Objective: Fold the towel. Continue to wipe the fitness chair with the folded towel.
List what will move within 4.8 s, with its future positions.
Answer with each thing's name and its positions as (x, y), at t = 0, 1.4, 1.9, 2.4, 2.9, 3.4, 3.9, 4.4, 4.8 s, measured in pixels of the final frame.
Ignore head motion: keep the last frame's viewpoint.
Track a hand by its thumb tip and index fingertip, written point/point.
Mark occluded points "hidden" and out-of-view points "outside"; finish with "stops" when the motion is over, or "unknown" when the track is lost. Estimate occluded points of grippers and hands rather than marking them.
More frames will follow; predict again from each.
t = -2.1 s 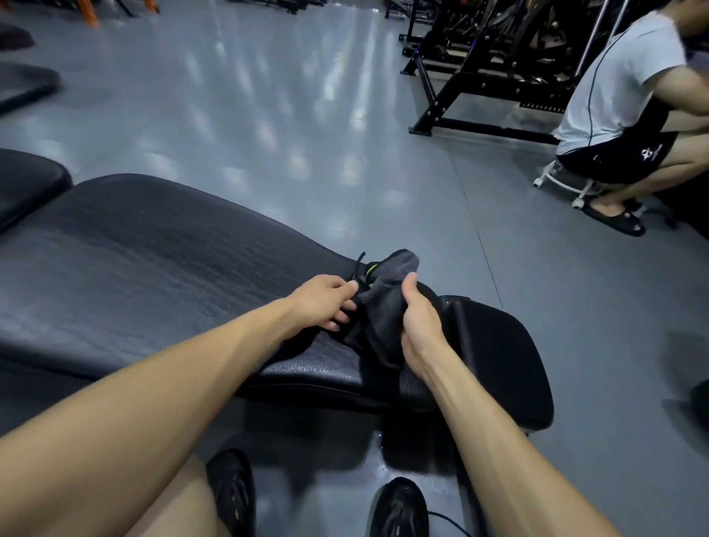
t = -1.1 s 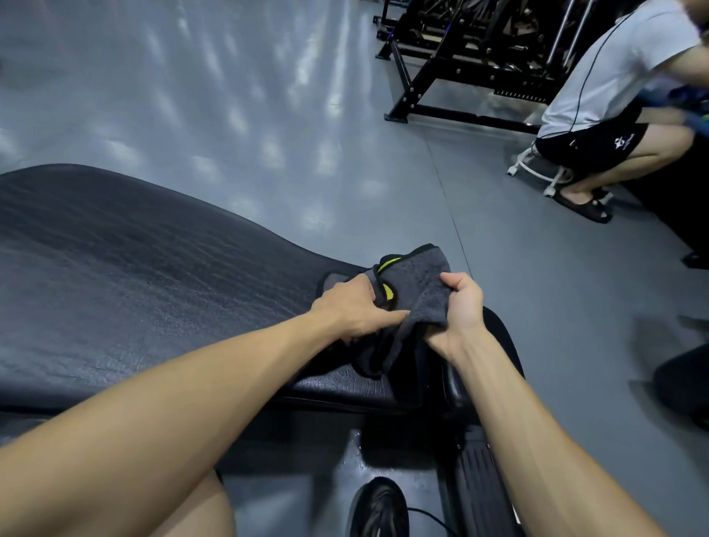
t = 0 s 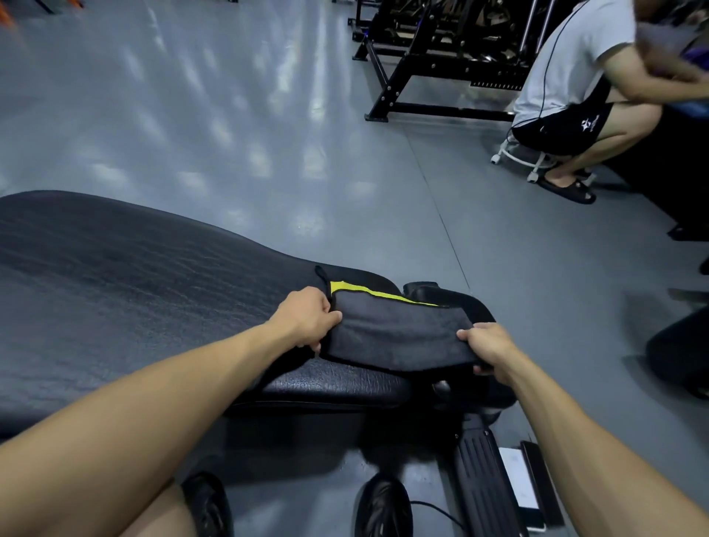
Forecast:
dark gray and yellow towel: (397, 329) (453, 244) (422, 340) (423, 330) (431, 359) (415, 285) (438, 336) (447, 382) (468, 345)
left hand: (335, 314)/(320, 325) (329, 323)/(331, 315) (328, 318)/(334, 311) (329, 318)/(333, 311) (332, 321)/(335, 311) (329, 320)/(335, 311) (321, 338)/(324, 326) (300, 360)/(306, 341) (302, 354)/(308, 341)
right hand: (457, 334)/(458, 337) (448, 281)/(460, 262) (407, 333)/(405, 302) (398, 338)/(421, 298) (423, 359)/(417, 328) (421, 295)/(406, 301) (431, 362)/(407, 344) (458, 411)/(422, 399) (479, 331)/(470, 333)

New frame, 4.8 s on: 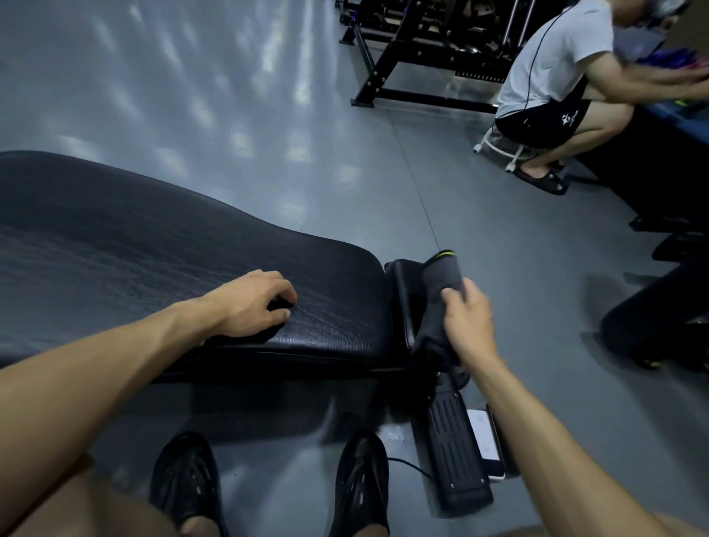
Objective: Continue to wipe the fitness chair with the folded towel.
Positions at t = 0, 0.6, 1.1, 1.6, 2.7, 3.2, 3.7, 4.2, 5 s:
dark gray and yellow towel: (439, 304) (377, 281) (270, 225) (309, 238) (263, 227) (193, 205) (201, 207) (87, 169) outside
left hand: (287, 311)/(293, 301) (260, 281)/(266, 275) (193, 275)/(201, 264) (175, 269)/(188, 260) (59, 251)/(67, 229) (59, 254)/(72, 229) outside outside outside
right hand: (449, 292)/(442, 295) (357, 276)/(366, 253) (244, 204)/(244, 213) (302, 232)/(305, 246) (246, 212)/(252, 222) (186, 196)/(193, 177) (187, 204)/(212, 196) (64, 158)/(106, 170) outside

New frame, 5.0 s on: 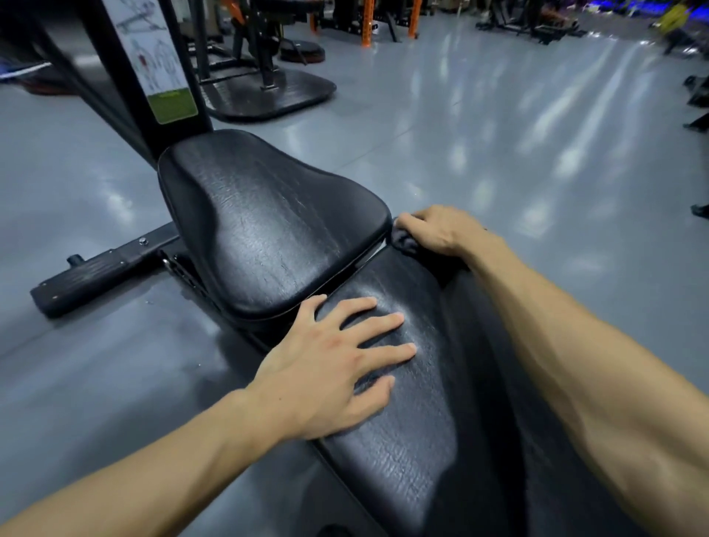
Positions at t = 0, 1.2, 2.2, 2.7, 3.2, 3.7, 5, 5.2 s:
dark gray and yellow towel: (408, 239) (391, 234) (375, 198) (295, 157) (248, 134) (245, 125) (177, 228) (161, 205)
left hand: (392, 382)/(410, 351) (271, 244)/(288, 236) (250, 222)/(268, 213) (190, 181)/(213, 167) (140, 203)/(162, 170) (100, 194)/(127, 178) (69, 202)/(107, 202) (28, 214)/(78, 209)
right hand: (396, 217)/(405, 239) (386, 222)/(393, 248) (373, 159)/(371, 194) (285, 145)/(297, 168) (234, 112)/(247, 141) (183, 111)/(203, 135) (142, 295)/(177, 292) (122, 259)/(166, 260)

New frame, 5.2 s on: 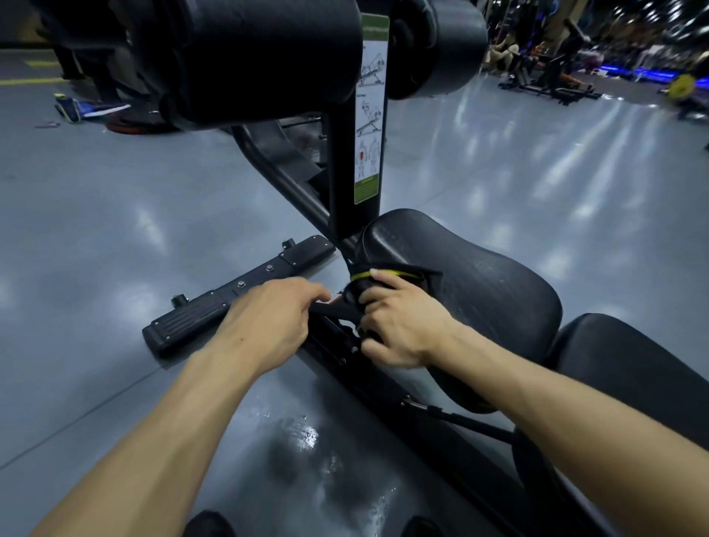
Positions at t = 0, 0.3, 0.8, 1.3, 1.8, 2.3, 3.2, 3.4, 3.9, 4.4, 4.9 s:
dark gray and yellow towel: (388, 288) (394, 305) (478, 411) (525, 436) (632, 402) (581, 442) outside outside (583, 476) outside outside
left hand: (301, 298)/(331, 292) (310, 328)/(345, 320) (333, 367)/(375, 369) (343, 381)/(386, 381) (372, 380)/(404, 384) (391, 399)/(419, 404) (496, 470)/(522, 483) (518, 467)/(539, 479) (490, 398)/(524, 409) (526, 412)/(563, 424) (566, 444)/(591, 443)
right hand: (366, 339)/(378, 335) (376, 359)/(390, 358) (474, 471)/(481, 472) (486, 468)/(524, 498) (675, 354)/(646, 380) (473, 464)/(516, 495) outside outside/(578, 515) (512, 487)/(562, 420) outside/(647, 516) outside

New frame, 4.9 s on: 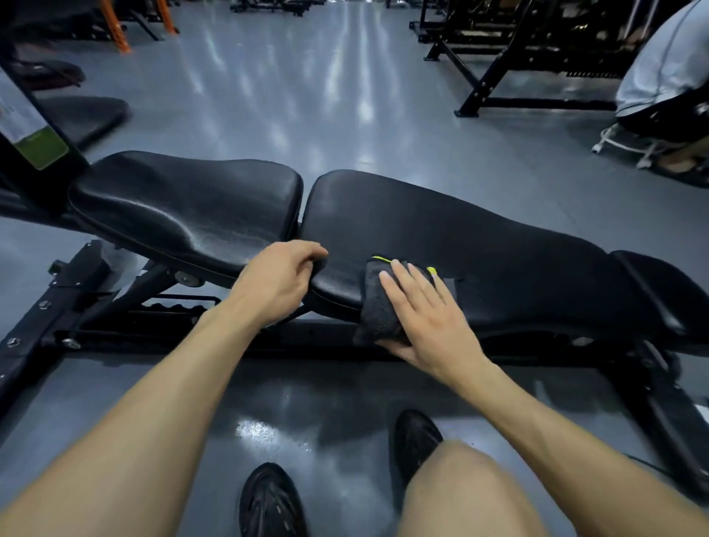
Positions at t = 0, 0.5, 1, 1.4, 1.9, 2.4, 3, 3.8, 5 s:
dark gray and yellow towel: (401, 299) (432, 308) (528, 318) (549, 336) (499, 314) (530, 310) (544, 312) (602, 327) (645, 338)
left hand: (303, 260)/(323, 251) (319, 270)/(338, 253) (356, 278)/(378, 266) (385, 261)/(414, 254) (435, 276)/(449, 272) (436, 277)/(456, 267) (518, 294)/(522, 293) (547, 272)/(549, 272) (605, 280)/(596, 278)
right hand: (383, 340)/(390, 273) (396, 341)/(413, 276) (506, 343)/(524, 288) (547, 337)/(570, 314) (526, 298)/(511, 327) (560, 300)/(548, 338) (593, 303)/(571, 327) (659, 315)/(658, 342) (689, 321)/(658, 346)

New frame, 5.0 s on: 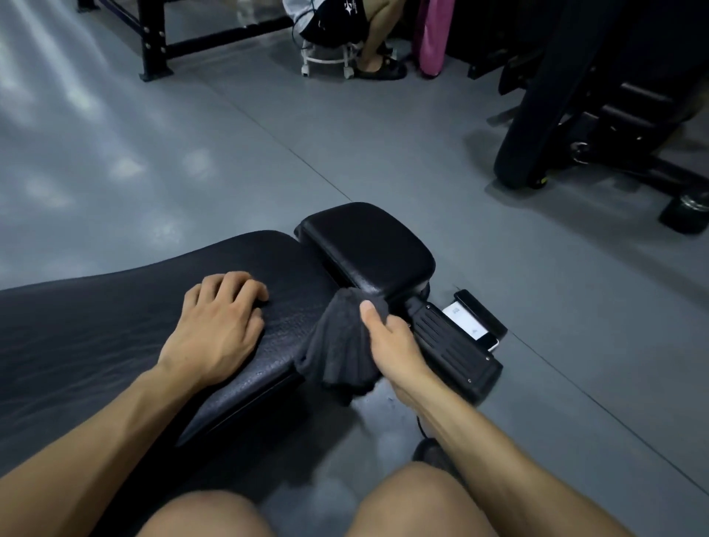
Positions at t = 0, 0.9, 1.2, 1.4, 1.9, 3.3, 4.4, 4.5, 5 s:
dark gray and yellow towel: (341, 341) (414, 295) (414, 266) (409, 270) (389, 258) (384, 248) (445, 204) (418, 202) (341, 246)
right hand: (365, 300)/(360, 336) (444, 265)/(427, 281) (424, 227)/(428, 229) (391, 265)/(397, 247) (349, 255)/(350, 229) (397, 239)/(409, 255) (431, 198)/(433, 180) (409, 201)/(411, 190) (325, 273)/(326, 233)

